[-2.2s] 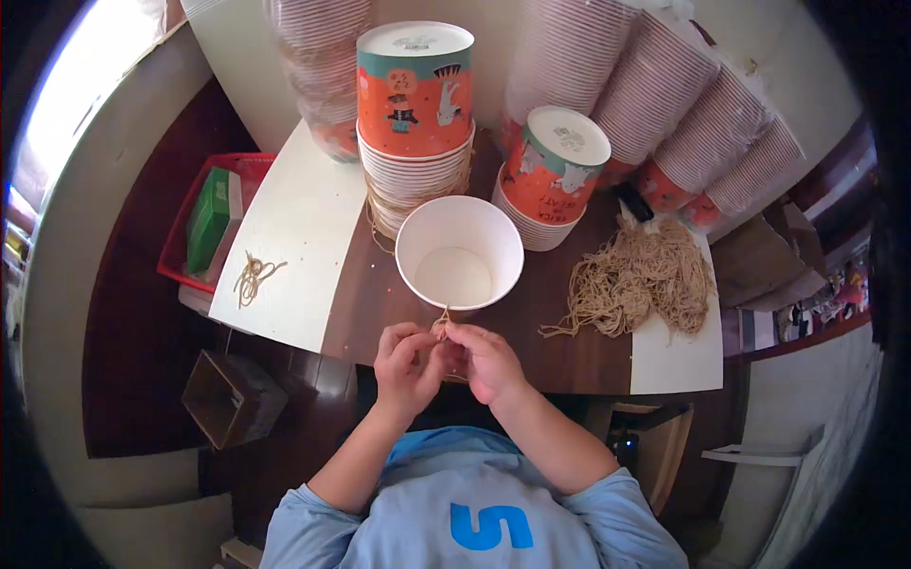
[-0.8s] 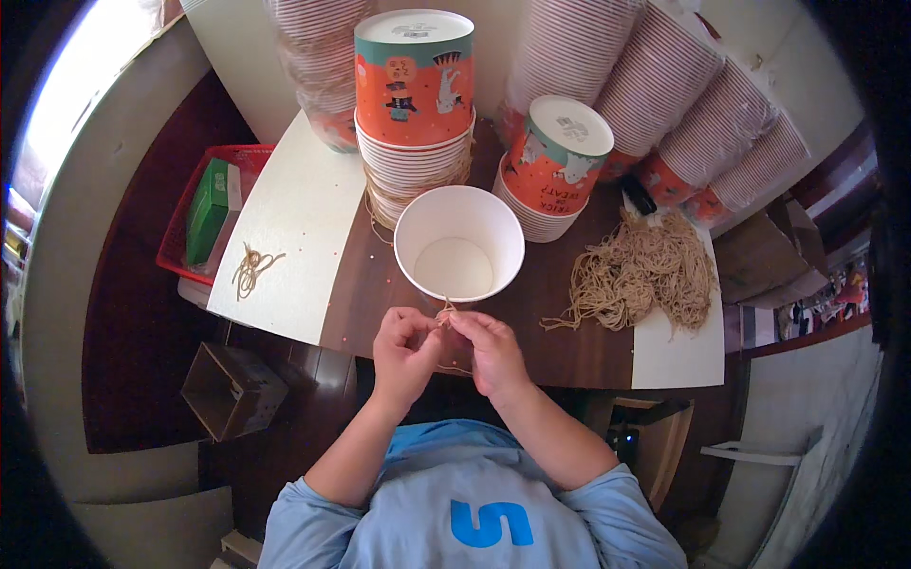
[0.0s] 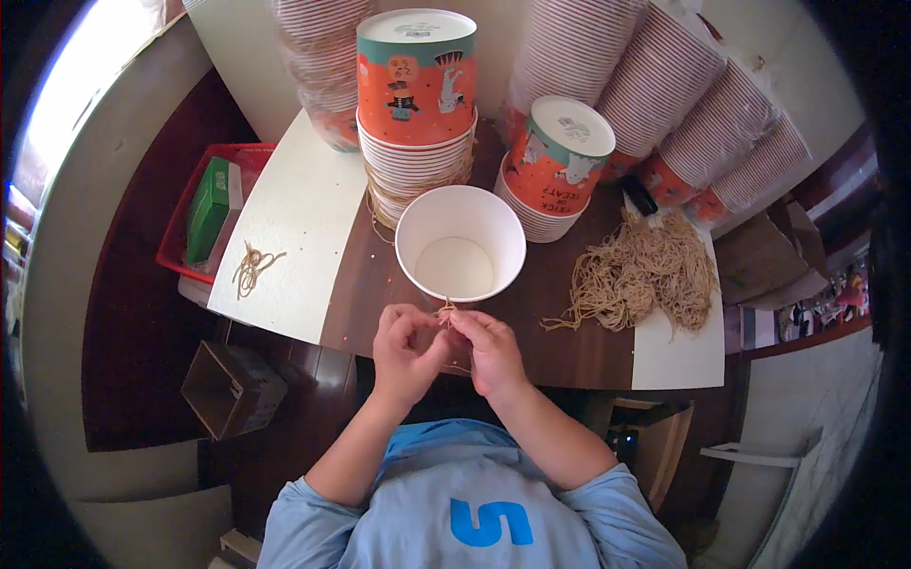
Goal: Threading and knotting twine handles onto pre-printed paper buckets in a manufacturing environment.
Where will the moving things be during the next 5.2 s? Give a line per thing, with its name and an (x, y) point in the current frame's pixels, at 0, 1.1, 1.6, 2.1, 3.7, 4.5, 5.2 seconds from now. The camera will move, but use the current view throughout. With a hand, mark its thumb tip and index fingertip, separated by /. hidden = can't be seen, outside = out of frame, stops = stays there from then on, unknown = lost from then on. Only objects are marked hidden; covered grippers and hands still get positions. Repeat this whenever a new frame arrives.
left hand: (441, 335)/(432, 324) (436, 329)/(437, 316) (424, 329)/(425, 321) (421, 322)/(423, 316) (433, 327)/(428, 303) (433, 310)/(441, 309) (436, 309)/(443, 316)

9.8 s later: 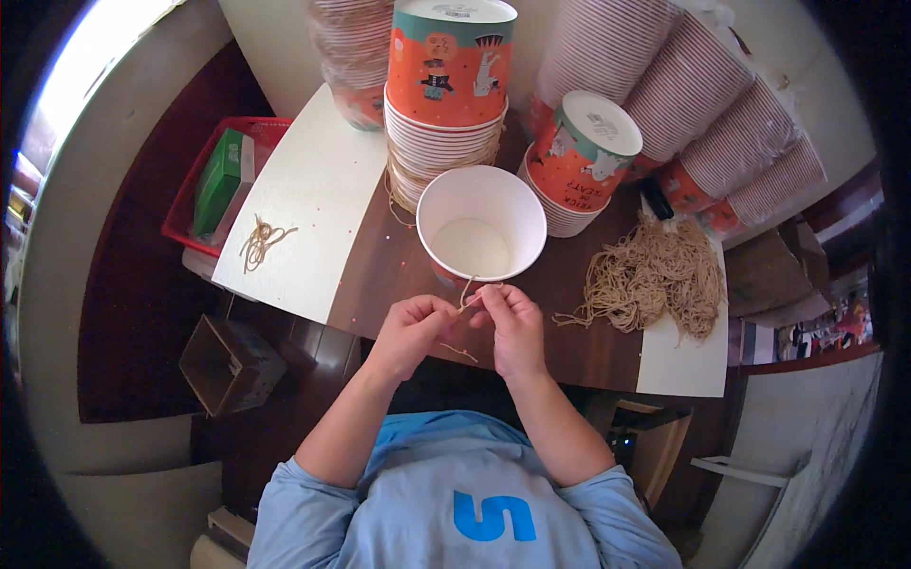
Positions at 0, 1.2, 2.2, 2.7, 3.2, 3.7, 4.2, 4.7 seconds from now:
orange printed paper bucket with white interior: (480, 228) (480, 228) (528, 280) (529, 269) stops
piece of tan twine: (463, 306) (481, 342) (464, 329) (517, 278) (540, 310) (541, 315) (522, 335) (503, 329)
left hand: (449, 311)/(457, 315) (475, 398)/(474, 396) (362, 323)/(365, 329) (491, 275)/(491, 289) (492, 305)/(499, 302) (510, 354)/(517, 350) (489, 339)/(497, 349) (492, 346)/(495, 347)
right hand: (489, 287)/(479, 296) (480, 303)/(482, 295) (589, 338)/(580, 313) (533, 281)/(524, 282) (560, 303)/(557, 302) (569, 298)/(556, 304) (542, 339)/(548, 272) (510, 339)/(506, 331)

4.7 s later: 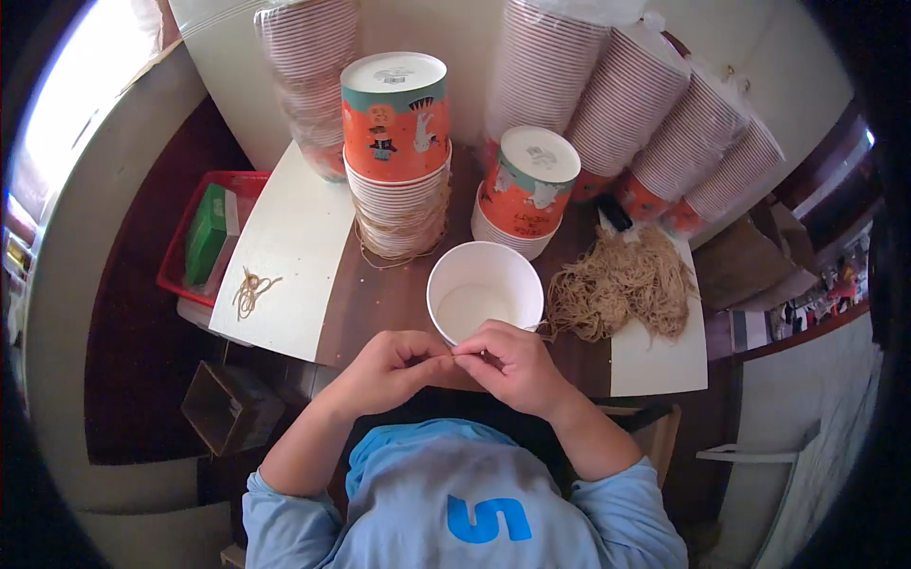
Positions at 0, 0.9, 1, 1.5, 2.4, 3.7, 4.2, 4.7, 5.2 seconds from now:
orange printed paper bucket with white interior: (484, 296) (484, 296) (484, 296) (484, 296) (461, 322) (470, 347) stops
piece of tan twine: (458, 351) (527, 331) (529, 331) (529, 328) (501, 343) (503, 373) stops
left hand: (449, 366)/(454, 367) (458, 358)/(465, 372) (459, 363)/(464, 370) (444, 380)/(456, 370) (420, 290)/(430, 273) (435, 307)/(444, 297) (443, 300)/(440, 300) (447, 307)/(435, 297) (445, 313)/(430, 296)
right hand: (466, 359)/(461, 353) (476, 366)/(478, 359) (478, 367)/(478, 360) (467, 370)/(467, 365) (513, 301)/(518, 301) (519, 333)/(523, 329) stops

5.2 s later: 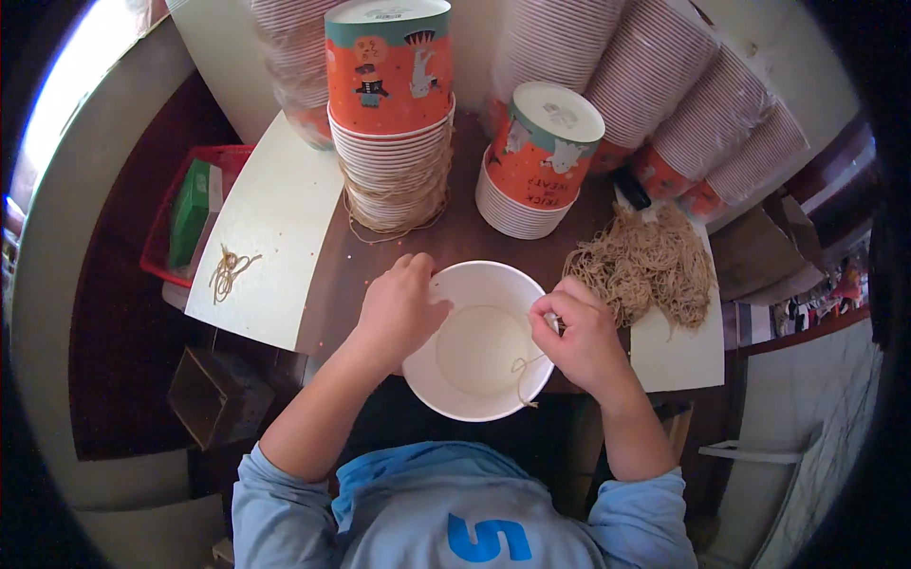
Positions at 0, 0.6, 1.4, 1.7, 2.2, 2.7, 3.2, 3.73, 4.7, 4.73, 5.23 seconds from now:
orange printed paper bucket with white interior: (478, 340) (468, 324) (471, 327) (471, 328) (483, 315) (514, 319) (521, 313) (521, 314) (521, 314) (521, 314) (469, 286)
piece of tan twine: (522, 367) (514, 334) (414, 298) (415, 296) (412, 305) (489, 377) (510, 377) (460, 356) (467, 376) (469, 374) (457, 356)
left hand: (446, 296)/(427, 275) (391, 290)/(395, 286) (393, 294)/(401, 288) (394, 294)/(402, 287) (401, 308)/(407, 300) (454, 398)/(457, 395) (460, 370)/(469, 377) (460, 374)/(470, 369) (452, 383)/(448, 375) (453, 383)/(448, 374) (454, 367)/(448, 361)
right hand: (538, 317)/(542, 313) (494, 300)/(495, 294) (423, 299)/(426, 300) (423, 297)/(425, 300) (422, 298)/(425, 303) (527, 371)/(514, 323) (532, 388)/(529, 375) (475, 343)/(472, 329) (475, 402)/(485, 401) (475, 400)/(487, 402) (472, 366)/(468, 356)

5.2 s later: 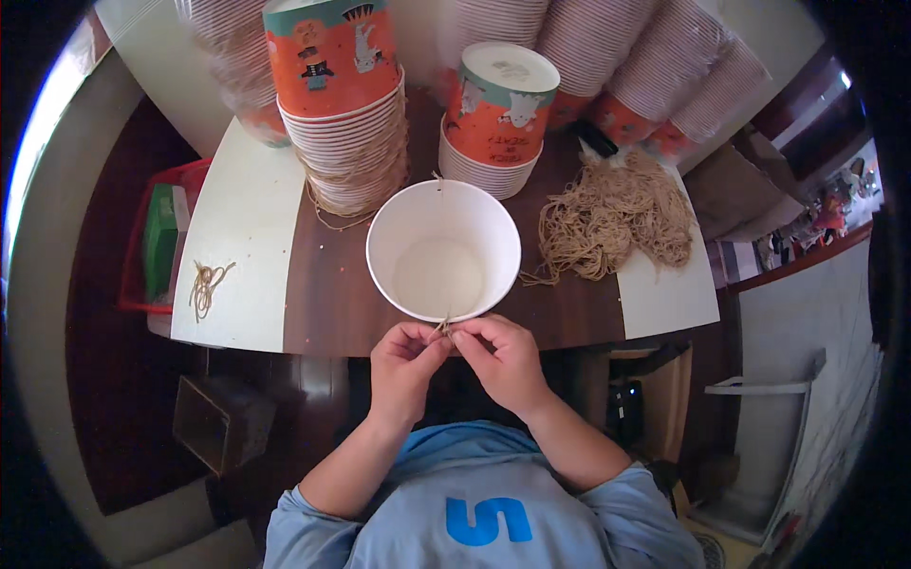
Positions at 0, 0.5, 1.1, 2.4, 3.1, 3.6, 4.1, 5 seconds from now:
orange printed paper bucket with white interior: (443, 252) (437, 246) (437, 246) (437, 246) (437, 246) (437, 246) (448, 245) (345, 218)
piece of tan twine: (444, 327) (442, 324) (440, 329) (430, 325) (434, 326) (424, 337) (425, 339) (428, 326)
left hand: (443, 339)/(436, 334) (436, 338)/(428, 333) (440, 350)/(433, 338) (425, 337)/(427, 332) (425, 334)/(432, 332) (426, 359)/(424, 355) (428, 366)/(428, 371) (299, 315)/(283, 237)
right hand: (460, 335)/(455, 325) (458, 324)/(442, 322) (458, 331)/(443, 330) (453, 325)/(438, 321) (452, 321)/(458, 312) (446, 354)/(440, 341) (451, 325)/(453, 315) (494, 251)/(466, 224)

